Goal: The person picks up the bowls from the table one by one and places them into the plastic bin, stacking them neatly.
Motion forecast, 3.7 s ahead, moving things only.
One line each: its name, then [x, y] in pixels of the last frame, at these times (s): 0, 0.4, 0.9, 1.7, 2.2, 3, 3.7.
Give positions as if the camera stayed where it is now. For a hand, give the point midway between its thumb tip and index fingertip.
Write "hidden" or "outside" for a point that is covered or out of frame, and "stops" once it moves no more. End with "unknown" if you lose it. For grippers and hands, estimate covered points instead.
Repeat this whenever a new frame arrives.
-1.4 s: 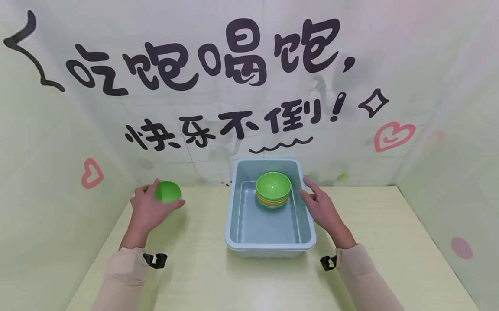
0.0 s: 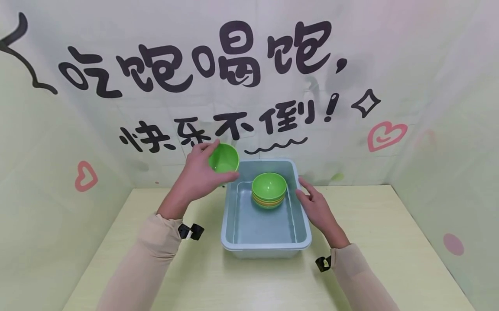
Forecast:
small green plastic bowl: [223, 160] [243, 156] [258, 160] [272, 166] [270, 173] [271, 179] [272, 183]
left hand: [221, 155] [241, 152] [255, 155] [272, 161] [271, 166] [272, 177] [273, 182]

